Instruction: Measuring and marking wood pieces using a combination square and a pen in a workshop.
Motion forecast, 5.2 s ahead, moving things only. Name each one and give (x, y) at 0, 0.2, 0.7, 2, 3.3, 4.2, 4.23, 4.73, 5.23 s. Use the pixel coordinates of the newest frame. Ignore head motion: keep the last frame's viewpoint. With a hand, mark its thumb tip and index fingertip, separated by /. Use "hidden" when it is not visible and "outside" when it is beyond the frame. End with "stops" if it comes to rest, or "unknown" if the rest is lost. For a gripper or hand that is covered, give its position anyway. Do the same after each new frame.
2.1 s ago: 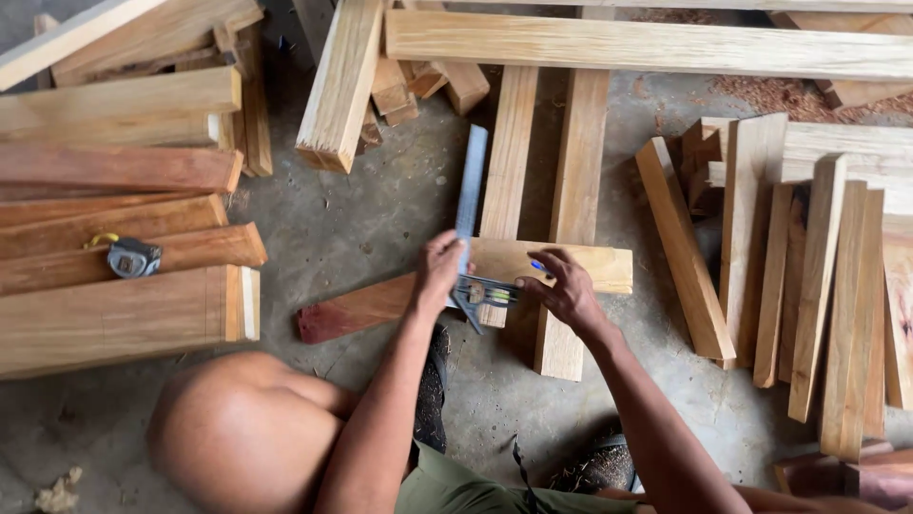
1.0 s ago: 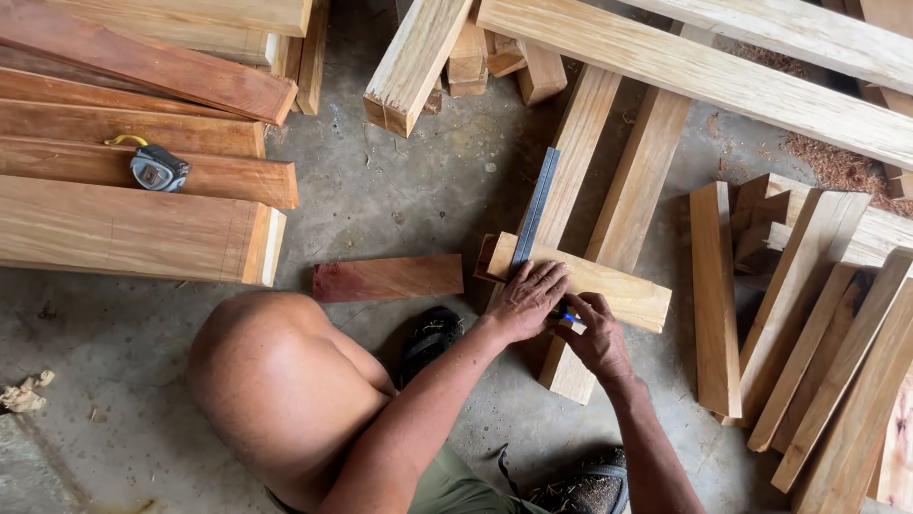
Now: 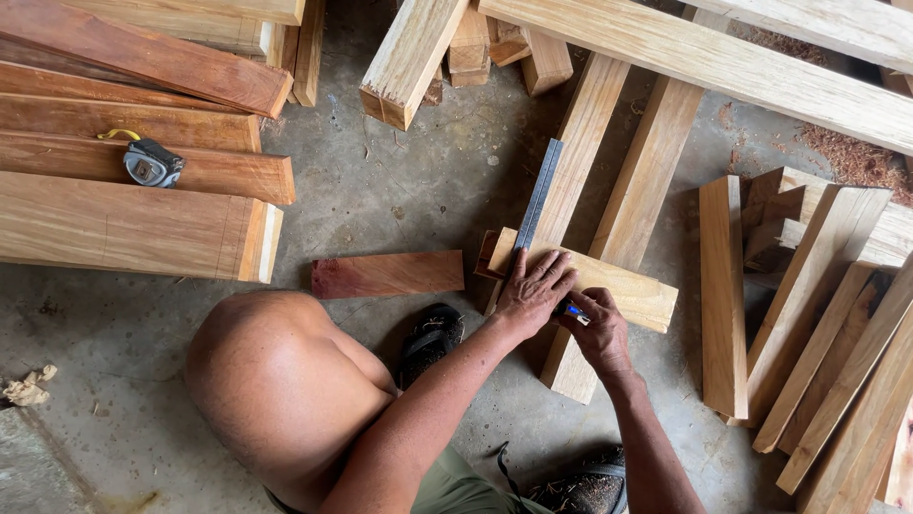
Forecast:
combination square: (526, 236) (526, 236) (526, 235) (538, 228) (540, 224) (526, 179) (523, 174) (581, 182) hidden
blue pen: (575, 311) (574, 310) (575, 310) (514, 264) (511, 261) (613, 289) (611, 285) (611, 481) outside
short yellowish board: (586, 281) (586, 281) (586, 281) (586, 281) (586, 281) (587, 289) (586, 287) outside outside
left hand: (557, 294)/(574, 269) (555, 294)/(575, 269) (555, 293)/(574, 268) (570, 296)/(578, 271) (575, 282)/(582, 262) (563, 178)/(547, 150) (564, 183)/(547, 154) (632, 197)/(615, 170) (756, 307)/(758, 285)
right hand: (557, 318)/(568, 290) (556, 317)/(565, 290) (558, 317)/(566, 293) (507, 266)/(507, 258) (516, 258)/(508, 246) (575, 321)/(591, 251) (578, 319)/(592, 254) outside outside

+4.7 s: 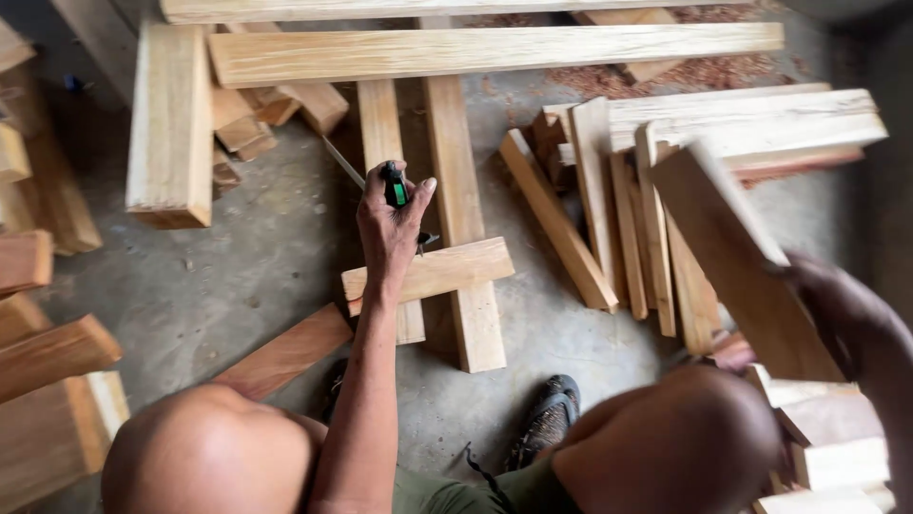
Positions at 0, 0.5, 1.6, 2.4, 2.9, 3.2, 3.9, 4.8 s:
combination square: (388, 191) hidden (540, 237) (551, 260) (539, 274) (499, 298) (481, 296) (481, 296)
blue pen: (558, 415) outside outside (564, 329) (552, 338) (530, 332) (541, 326) (528, 323)
short yellowish board: (742, 264) outside hidden hidden hidden hidden hidden hidden
short pale board with red streak: (431, 274) (431, 274) (431, 274) (426, 274) (405, 256) (406, 248) (416, 283) (402, 260)
left hand: (430, 184)/(407, 170) (567, 221)/(561, 204) (536, 241)/(516, 211) (443, 302)/(443, 243) (413, 245)/(451, 259) (407, 238)/(451, 249) (407, 303)/(404, 245) (363, 278)/(374, 294)
right hand: (763, 284)/(739, 265) outside (738, 500)/(721, 494) (560, 302)/(553, 293) (548, 310)/(541, 303) (517, 322)/(516, 318) (551, 300)/(534, 304) (541, 296)/(513, 316)

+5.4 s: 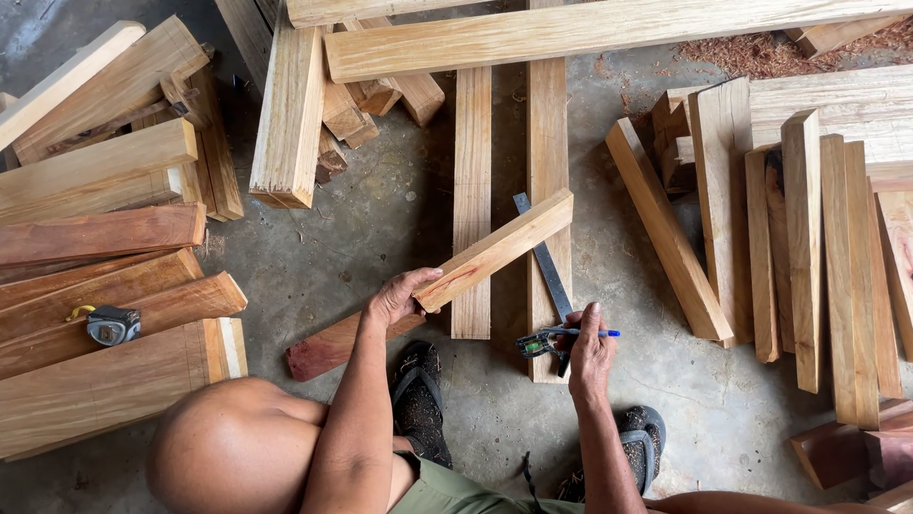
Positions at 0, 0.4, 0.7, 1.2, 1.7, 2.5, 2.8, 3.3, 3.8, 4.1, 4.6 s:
combination square: (558, 298) (558, 298) (558, 298) (558, 298) (558, 298) (557, 297) (600, 288) (537, 260) stops
blue pen: (588, 333) (579, 330) (570, 323) (553, 322) (510, 281) (589, 327) (619, 336) (564, 309) stops
short pale board with red streak: (494, 251) (499, 255) (497, 255) (493, 256) (488, 274) stops
left hand: (436, 270)/(444, 281) (446, 283)/(443, 265) (445, 299)/(434, 246) (445, 297)/(436, 246) (434, 302)/(436, 255) (496, 300)/(496, 239) (489, 294)/(490, 246) (537, 292)/(533, 250) (537, 288)/(543, 259) stops
right hand: (597, 307)/(569, 322) (591, 306)/(565, 320) (556, 316)/(558, 310) (538, 317)/(540, 308) (500, 279)/(503, 270) (570, 320)/(574, 319) (605, 315)/(607, 312) (546, 297)/(544, 291) (554, 292)/(547, 291) stops

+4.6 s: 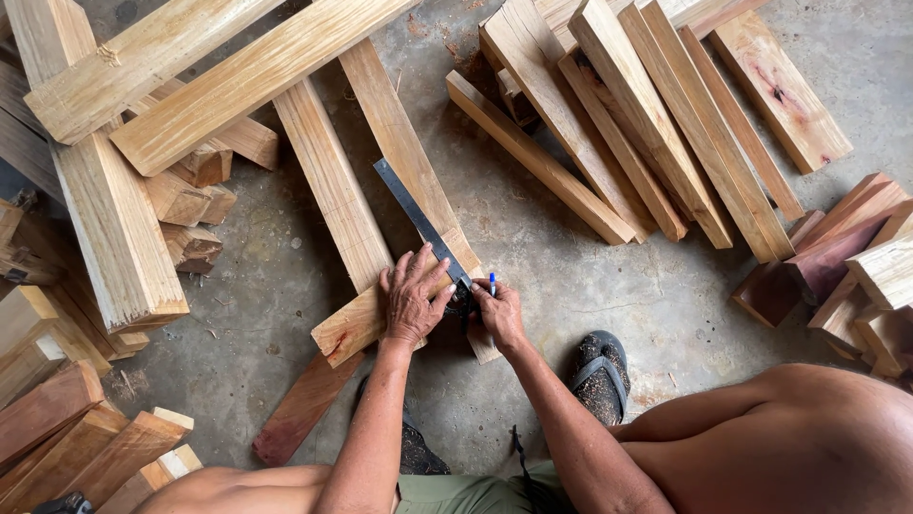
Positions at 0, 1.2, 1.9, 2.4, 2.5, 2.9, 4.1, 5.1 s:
blue pen: (492, 290) (520, 261) (467, 252) (507, 279) (496, 290) (502, 282) (505, 278) (480, 242)
left hand: (452, 290)/(447, 263) (453, 290)/(450, 264) (454, 291)/(452, 264) (458, 290)/(455, 264) (458, 290)/(455, 263) (466, 285)/(465, 260) stops
right hand: (474, 285)/(468, 284) (498, 252)/(499, 267) (460, 256)/(454, 243) (492, 270)/(496, 283) (483, 280)/(482, 284) (486, 282)/(485, 282) (490, 278)/(487, 278) (471, 244)/(465, 233)

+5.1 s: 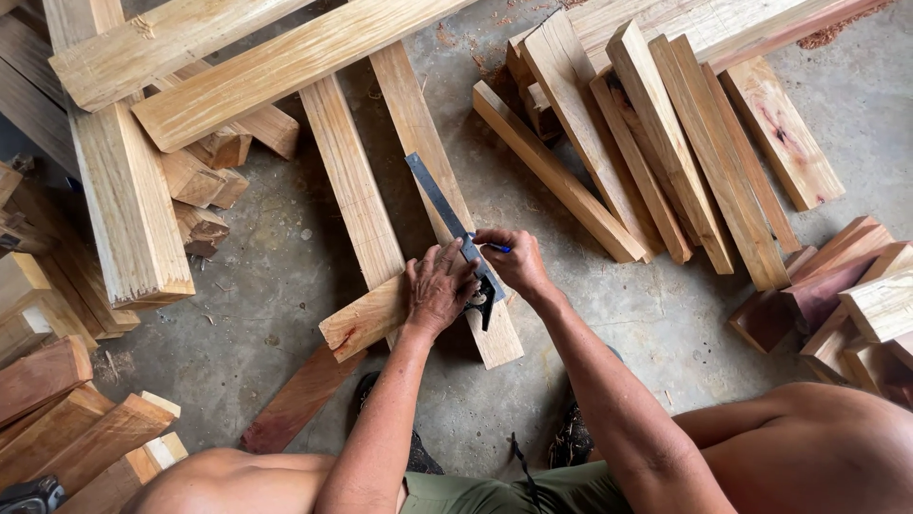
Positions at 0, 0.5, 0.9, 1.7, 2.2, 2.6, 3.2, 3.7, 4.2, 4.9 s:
combination square: (465, 244) (470, 251) (412, 249) (381, 283) (407, 282) (410, 267) (410, 264) (410, 264) (410, 264) (409, 250)
blue pen: (494, 246) (520, 275) (458, 293) (447, 283) (464, 315) (480, 300) (484, 295) (483, 296) (483, 296) (393, 285)
left hand: (478, 283)/(481, 259) (481, 285)/(480, 264) (442, 261)/(429, 257) (386, 286)/(388, 287) (455, 326)/(434, 278) (464, 295)/(462, 265) (465, 291)/(461, 262) (465, 291)/(463, 261) (465, 290)/(462, 261) (463, 285)/(454, 258)
right hand: (485, 247)/(480, 235) (513, 276)/(518, 285) (452, 295)/(449, 287) (438, 310)/(443, 276) (465, 331)/(456, 306) (473, 312)/(470, 286) (474, 312)/(471, 286) (473, 313)/(472, 286) (475, 311)/(472, 285) (385, 291)/(388, 282)

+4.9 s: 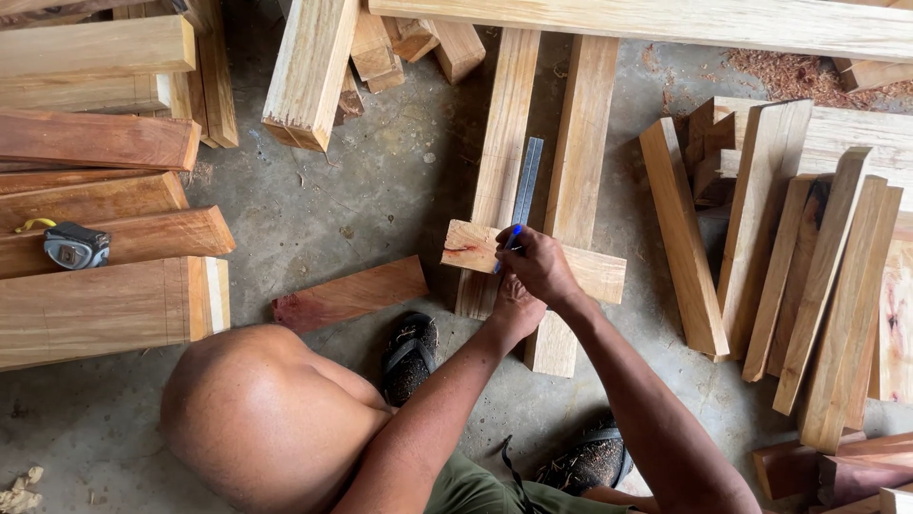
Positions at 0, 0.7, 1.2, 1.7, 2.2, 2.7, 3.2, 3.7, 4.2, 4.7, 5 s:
combination square: (519, 221) (515, 239) (511, 238) (510, 236) (510, 235) (510, 233) (510, 232) (510, 235) (516, 222) (507, 239) (570, 252)
blue pen: (508, 246) (518, 213) (553, 286) (552, 288) (552, 289) (553, 290) (554, 289) (567, 272) (491, 246) (510, 206) (630, 301)
left hand: (551, 279)/(555, 251) (547, 291)/(565, 265) (544, 288)/(551, 255) (543, 286)/(550, 253) (544, 286)/(550, 253) (543, 286)/(550, 254) (545, 287)/(550, 254) (541, 285)/(551, 255) (537, 285)/(540, 258) (537, 290)/(546, 262) (598, 286)/(589, 250)
right hand: (501, 247)/(501, 239) (516, 206)/(512, 204) (551, 306)/(551, 277) (545, 308)/(551, 280) (545, 309)/(550, 282) (544, 308)/(550, 282) (544, 308)/(549, 282) (553, 288)/(560, 268) (484, 254)/(489, 247) (511, 204)/(507, 202) (608, 303)/(600, 295)

